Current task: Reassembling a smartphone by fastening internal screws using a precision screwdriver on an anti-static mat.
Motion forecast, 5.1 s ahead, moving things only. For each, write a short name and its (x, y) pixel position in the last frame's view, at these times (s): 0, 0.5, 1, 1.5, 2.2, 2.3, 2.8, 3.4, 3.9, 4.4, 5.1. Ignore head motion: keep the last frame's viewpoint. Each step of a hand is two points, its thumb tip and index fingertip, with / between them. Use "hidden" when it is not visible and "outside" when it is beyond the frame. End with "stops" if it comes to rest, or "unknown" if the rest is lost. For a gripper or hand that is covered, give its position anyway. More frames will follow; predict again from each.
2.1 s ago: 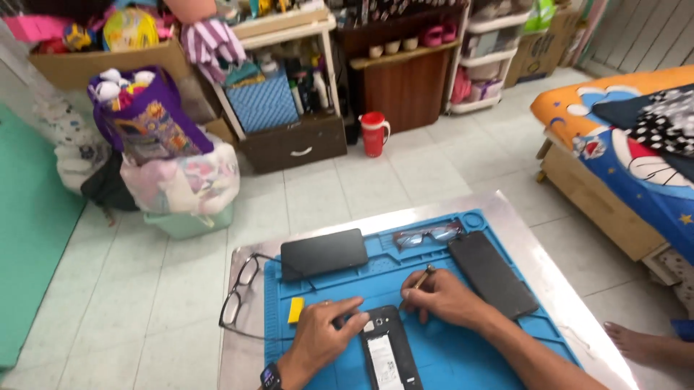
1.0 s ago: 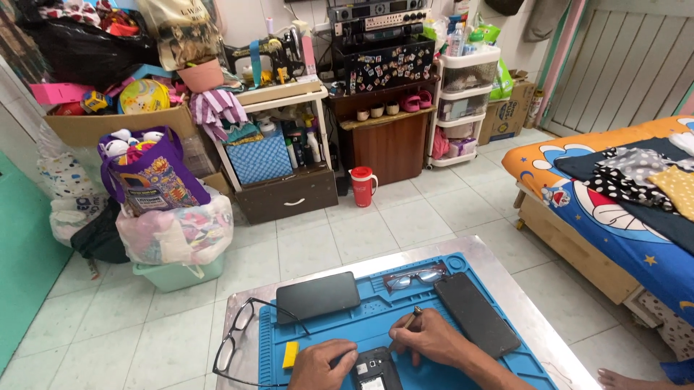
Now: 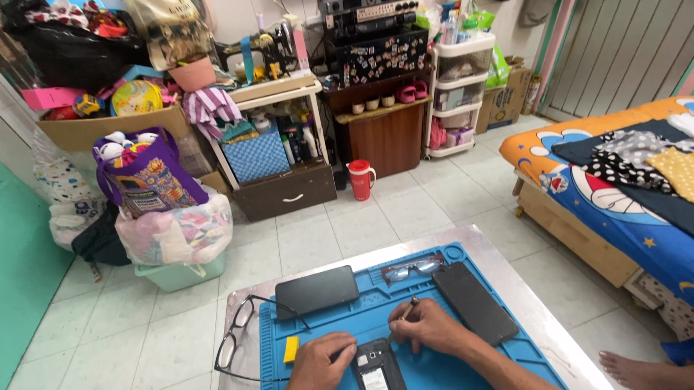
gold precision screwdriver: (406, 313) (406, 315) (413, 316) (414, 314) (412, 323) (415, 321) (417, 332) (415, 334) (415, 336) (413, 333) (419, 328)
left hand: (354, 347)/(356, 340) (356, 349)/(358, 343) (355, 346)/(356, 339) (352, 348)/(354, 343) (351, 349)/(354, 345) (351, 350)/(353, 347) (354, 355)/(355, 345) (357, 359)/(355, 346) (357, 359)/(356, 347) (356, 360)/(355, 347) (307, 333)/(303, 328)
right hand: (389, 322)/(392, 335) (391, 322)/(395, 332) (399, 323)/(398, 328) (402, 310)/(407, 323) (400, 318)/(409, 334) (401, 317)/(414, 337) (408, 342)/(409, 344) (408, 345)/(405, 345) (406, 346)/(405, 346) (405, 344)/(404, 344) (409, 321)/(420, 339)

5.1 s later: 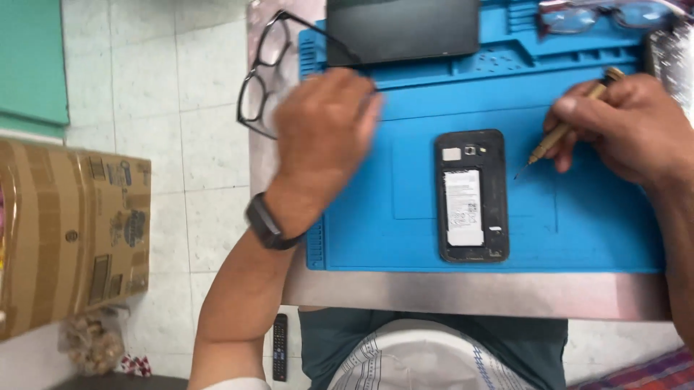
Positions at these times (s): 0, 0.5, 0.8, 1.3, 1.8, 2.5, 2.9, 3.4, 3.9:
gold precision screwdriver: (566, 121) (553, 129) (551, 131) (551, 130) (551, 130) (550, 131) (552, 123) (552, 125) (556, 128)
left hand: (380, 96)/(374, 86) (445, 153)/(452, 136) (449, 153)/(456, 134) (449, 151)/(456, 136) (449, 153)/(455, 135) (448, 152)/(454, 136) (446, 151)/(454, 135) (447, 152)/(455, 137) (449, 151)/(452, 141)
right hand: (554, 106)/(556, 137) (530, 134)/(534, 147) (527, 141)/(530, 149) (528, 138)/(530, 145) (527, 139)/(530, 148) (524, 141)/(527, 151) (527, 126)/(532, 136) (530, 135)/(531, 137) (531, 140)/(532, 139)

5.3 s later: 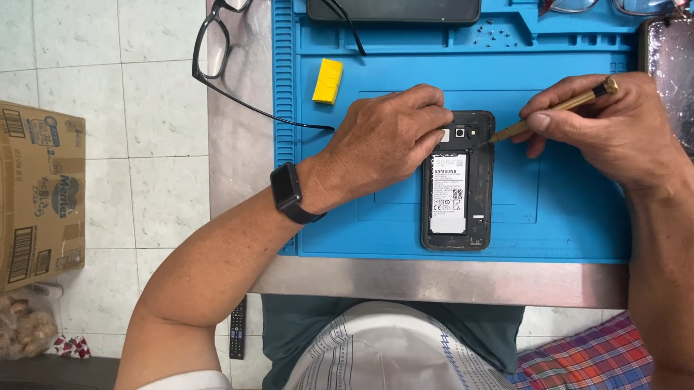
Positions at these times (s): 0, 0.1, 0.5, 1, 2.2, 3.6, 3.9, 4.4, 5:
gold precision screwdriver: (551, 113) (551, 111) (551, 111) (552, 110) (551, 112) (552, 111) (555, 107) (562, 97) (564, 96)
right hand: (525, 118)/(521, 117) (525, 119)/(521, 116) (528, 118)/(521, 115) (527, 118)/(523, 116) (528, 118)/(522, 117) (532, 111)/(525, 116) (539, 102)/(532, 111) (543, 84)/(537, 102) (547, 82)/(541, 100)

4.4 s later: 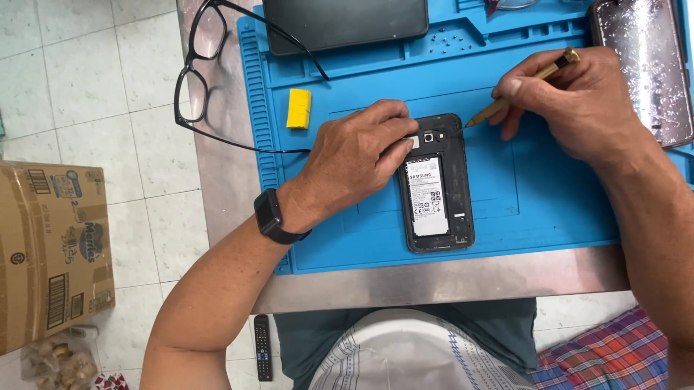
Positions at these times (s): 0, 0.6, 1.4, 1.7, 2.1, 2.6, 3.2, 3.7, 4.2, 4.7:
gold precision screwdriver: (519, 91) (522, 90) (523, 89) (522, 87) (519, 91) (519, 89) (518, 98) (513, 107) (508, 95) (514, 105)
right hand: (499, 82)/(498, 99) (503, 79)/(502, 97) (505, 78)/(504, 97) (503, 76)/(504, 96) (504, 82)/(504, 100) (502, 80)/(501, 98) (498, 92)/(496, 107) (500, 99)/(492, 112) (492, 95)/(496, 105) (513, 76)/(504, 105)

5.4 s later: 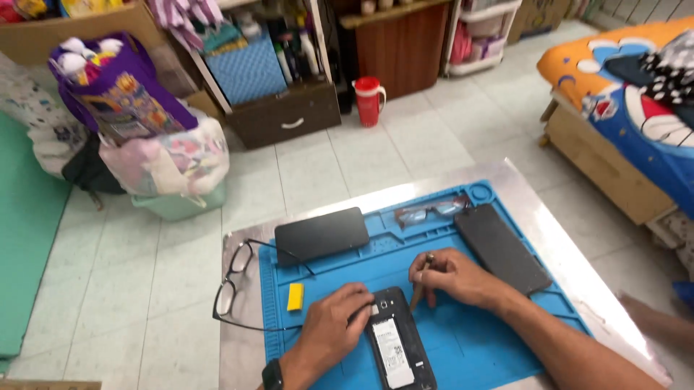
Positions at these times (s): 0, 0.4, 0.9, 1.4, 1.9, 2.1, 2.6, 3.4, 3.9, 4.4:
gold precision screwdriver: (421, 284) (418, 281) (414, 278) (418, 274) (419, 272) (420, 271) (413, 311) (431, 278) (428, 243) (429, 245)
left hand: (370, 311)/(373, 296) (371, 311)/(374, 298) (368, 310)/(372, 295) (369, 306)/(372, 289) (363, 301)/(363, 278) (364, 301)/(364, 279) (366, 303)/(369, 284) (369, 309)/(370, 293) (371, 311)/(372, 299) (372, 312)/(372, 299)
right hand: (414, 277)/(413, 286) (407, 275)/(425, 291) (405, 272)/(424, 288) (407, 270)/(409, 271) (413, 273)/(406, 239) (413, 269)/(411, 246) (419, 302)/(407, 303) (427, 275)/(428, 258) (430, 239)/(435, 235) (429, 239)/(433, 233)

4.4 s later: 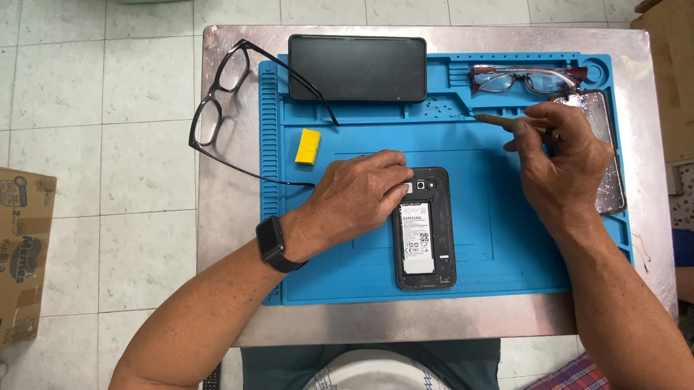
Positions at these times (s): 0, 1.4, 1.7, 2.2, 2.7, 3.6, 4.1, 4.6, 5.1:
gold precision screwdriver: (515, 126) (484, 164) (493, 159) (485, 165) (485, 167) (454, 176) (447, 177) (482, 154) (447, 177)
left hand: (405, 191)/(409, 175) (414, 177)/(417, 160) (406, 153)/(418, 151) (402, 155)/(420, 160) (404, 154)/(419, 160) (388, 153)/(396, 157) (391, 151)/(399, 156) (379, 139)/(383, 139) (387, 145)/(397, 151)
right hand: (519, 118)/(530, 110) (491, 159)/(500, 151) (505, 160)/(510, 154) (495, 168)/(501, 163) (495, 166)/(502, 168) (468, 184)/(463, 177) (454, 189)/(459, 176) (492, 152)/(490, 156) (455, 191)/(460, 185)

